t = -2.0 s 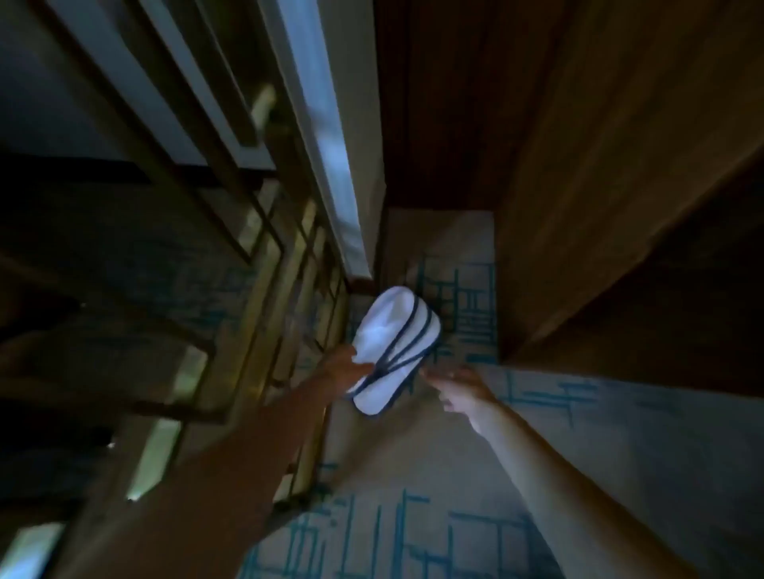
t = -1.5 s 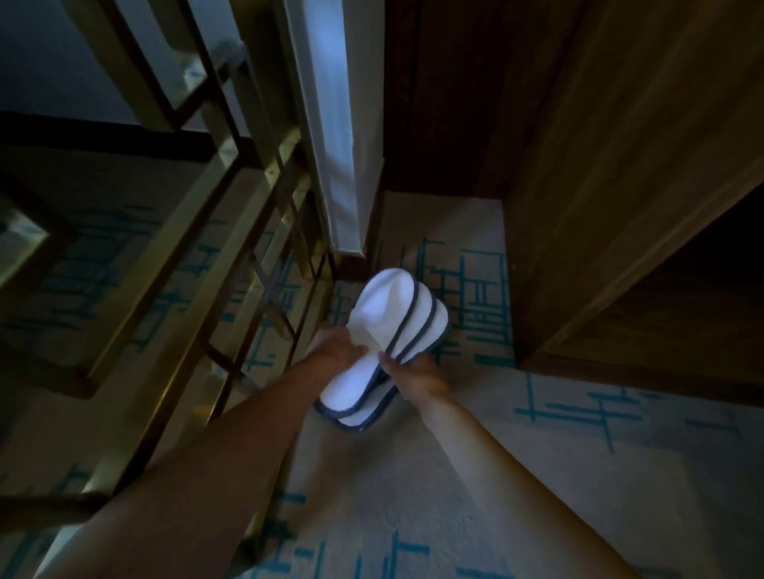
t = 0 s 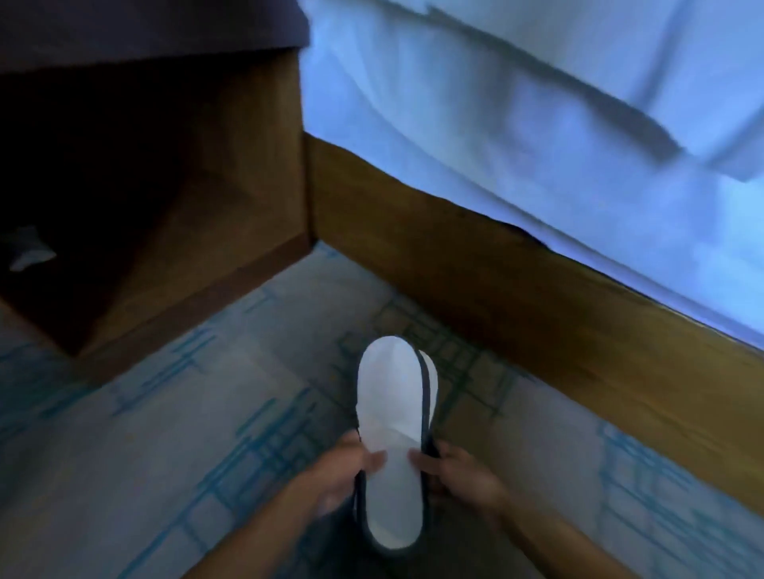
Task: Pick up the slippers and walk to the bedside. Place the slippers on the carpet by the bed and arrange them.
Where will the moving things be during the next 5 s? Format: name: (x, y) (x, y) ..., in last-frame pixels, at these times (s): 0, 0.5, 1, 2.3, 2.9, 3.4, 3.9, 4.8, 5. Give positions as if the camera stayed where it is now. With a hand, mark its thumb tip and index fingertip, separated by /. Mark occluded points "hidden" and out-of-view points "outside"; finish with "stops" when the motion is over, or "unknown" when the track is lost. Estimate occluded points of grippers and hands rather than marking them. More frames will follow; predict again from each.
white slipper with dark trim: (392, 442) (531, 478) (599, 514) (505, 445) (512, 448) (574, 476) (640, 547) outside outside
left hand: (386, 465)/(392, 442) (519, 493)/(519, 483) (577, 511)/(570, 488) (474, 427)/(471, 411) (478, 425)/(481, 414) (546, 424)/(562, 430) (622, 476)/(639, 485) (605, 560)/(606, 527) (633, 578)/(640, 570)
right hand: (409, 451)/(406, 449) (545, 498)/(534, 487) (609, 529)/(606, 501) (536, 455)/(528, 461) (538, 457)/(539, 450) (698, 521)/(694, 504) (668, 523)/(652, 521) outside outside

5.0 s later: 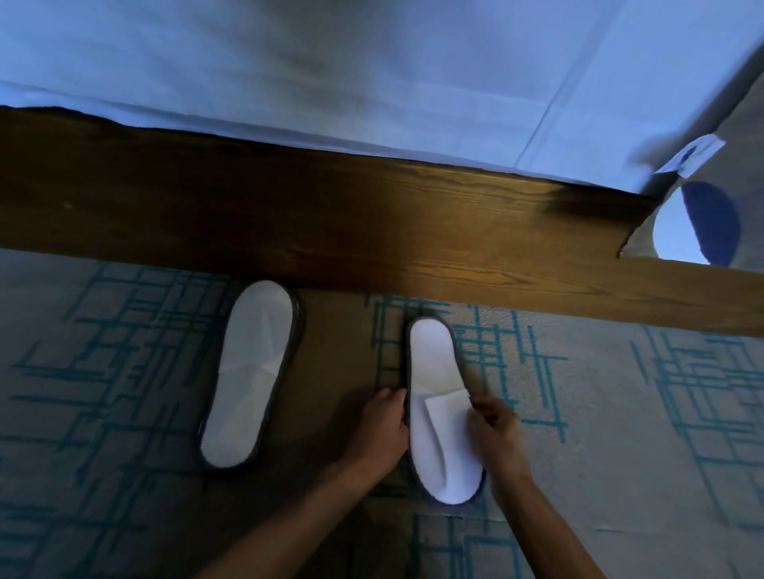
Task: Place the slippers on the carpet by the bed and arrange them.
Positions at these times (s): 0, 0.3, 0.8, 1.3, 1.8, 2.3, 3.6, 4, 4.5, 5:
white slipper with dark trim: (442, 411) (457, 394) (460, 394) (468, 394) (470, 394) (471, 379) stops
white slipper with dark trim: (248, 374) (248, 374) (248, 374) (248, 374) (248, 374) (248, 374) (262, 380) (242, 408) (289, 421) (443, 407)
left hand: (399, 416)/(409, 403) (418, 397)/(423, 384) (425, 399)/(427, 370) (432, 400)/(435, 371) (434, 401)/(436, 371) (335, 368)/(342, 365) (210, 380)/(219, 354) (213, 359)/(238, 364) (287, 360)/(309, 369) (379, 401)/(383, 391)
right hand: (471, 413)/(466, 403) (489, 395)/(483, 386) (494, 401)/(491, 389) (500, 403)/(497, 385) (503, 401)/(498, 386) (460, 370)/(455, 361) (285, 397)/(278, 386) (361, 354)/(349, 352) (326, 401)/(308, 412) (488, 418)/(471, 409)

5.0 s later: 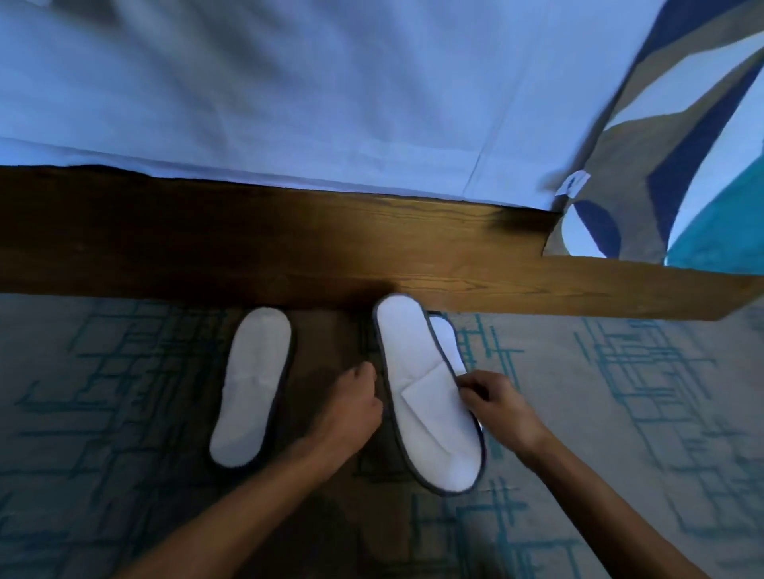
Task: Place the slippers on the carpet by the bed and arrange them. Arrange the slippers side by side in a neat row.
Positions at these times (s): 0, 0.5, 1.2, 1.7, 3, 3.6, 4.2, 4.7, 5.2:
white slipper with dark trim: (427, 394) (495, 404) (511, 386) (506, 386) (501, 386) (501, 386) (501, 378) stops
left hand: (374, 393)/(376, 384) (456, 394)/(455, 390) (484, 386)/(478, 384) (484, 393)/(478, 376) (480, 398)/(472, 367) (478, 395)/(472, 369) (478, 382)/(469, 369) (290, 364)/(287, 376) (216, 396)/(217, 404)
right hand: (465, 396)/(450, 391) (527, 406)/(517, 397) (540, 387)/(530, 381) (530, 390)/(526, 378) (522, 400)/(520, 377) (523, 401)/(521, 380) (521, 393)/(525, 378) (427, 371)/(429, 370) (282, 390)/(282, 390)

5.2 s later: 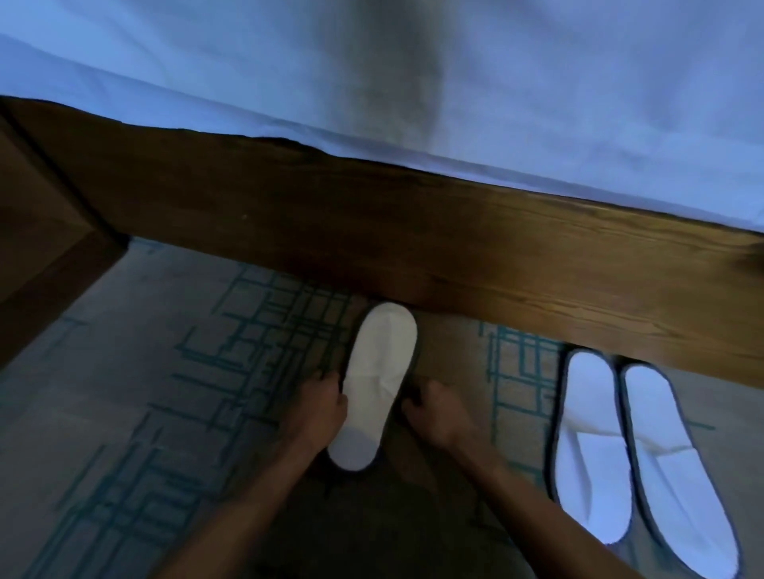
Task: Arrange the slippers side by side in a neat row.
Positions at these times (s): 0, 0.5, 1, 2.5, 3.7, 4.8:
white slipper with dark trim: (374, 384) (393, 386) (425, 420) (683, 501) outside (757, 488)
left hand: (336, 388)/(336, 396) (356, 388)/(353, 389) (413, 368)/(412, 369) (620, 467)/(604, 468) (734, 483)/(716, 467) (657, 488)/(666, 445)
right hand: (403, 401)/(401, 399) (411, 413)/(408, 415) (500, 384)/(495, 373) (718, 520)/(691, 508) outside outside

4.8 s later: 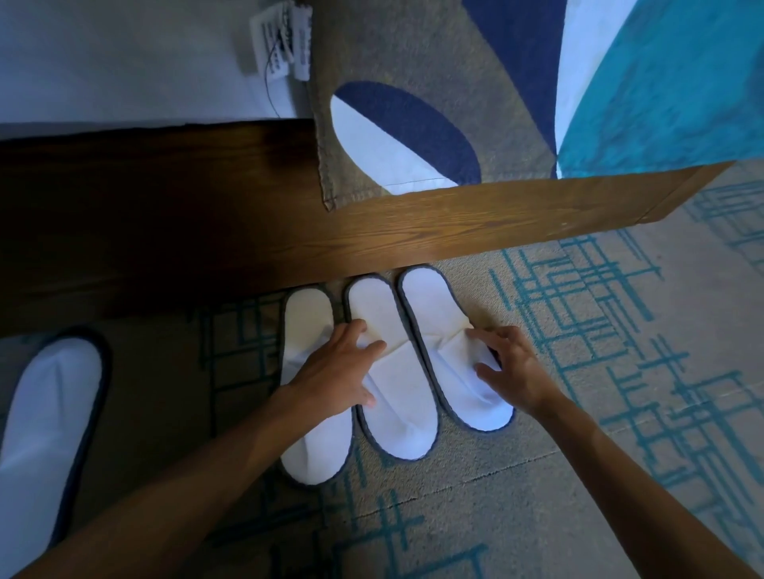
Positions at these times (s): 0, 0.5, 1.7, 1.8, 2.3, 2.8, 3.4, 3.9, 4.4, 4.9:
white slipper with dark trim: (45, 448) (45, 448) (45, 448) (45, 448) (45, 448) (45, 459) (41, 515) (141, 428) (201, 420) (232, 404)
left hand: (376, 395)/(382, 348) (280, 453)/(300, 369) (196, 405)/(211, 398) (125, 418)/(143, 422) outside (0, 490)/(9, 477) outside/(2, 443) (68, 421)/(38, 379) (169, 425)/(159, 385) (204, 400)/(195, 366)
right hand: (480, 369)/(472, 334) (480, 374)/(474, 335) (434, 345)/(425, 331) (380, 354)/(374, 346) (76, 455)/(112, 451) (65, 476)/(92, 470) (59, 448)/(75, 421) (172, 402)/(177, 412) (229, 420)/(224, 411) (249, 418)/(252, 384)

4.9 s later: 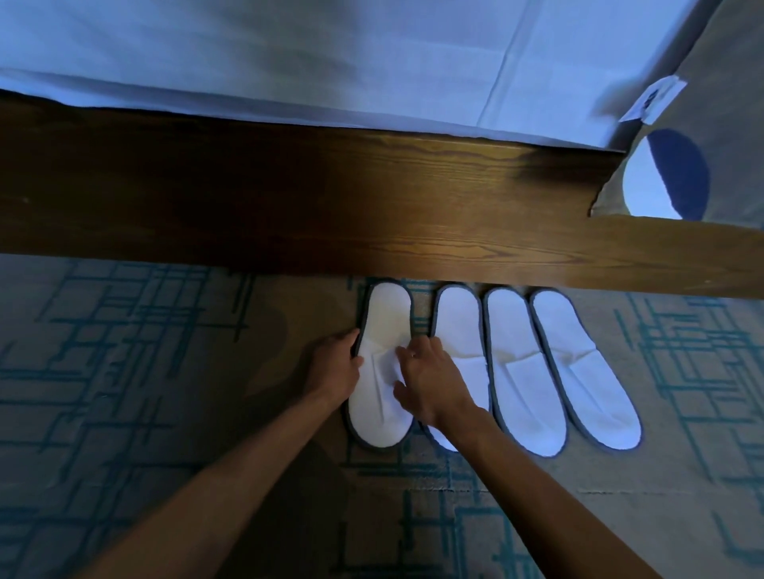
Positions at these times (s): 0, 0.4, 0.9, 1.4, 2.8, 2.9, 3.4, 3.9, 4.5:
white slipper with dark trim: (382, 364) (391, 363) (412, 368) (415, 368) (313, 380) (284, 384) (178, 384) (146, 361) (139, 352)
left hand: (361, 355)/(354, 326) (368, 354)/(360, 325) (388, 359)/(381, 329) (384, 368)/(380, 369) (279, 388)/(278, 380) (248, 396)/(247, 387) (135, 393)/(143, 392) (98, 363)/(111, 362) (92, 349)/(104, 344)
right hand: (401, 378)/(403, 352) (410, 378)/(411, 346) (434, 380)/(431, 352) (454, 375)/(452, 368) (351, 380)/(351, 389) (319, 380)/(326, 396) (205, 375)/(214, 370) (167, 351)/(172, 350) (157, 344)/(161, 329)

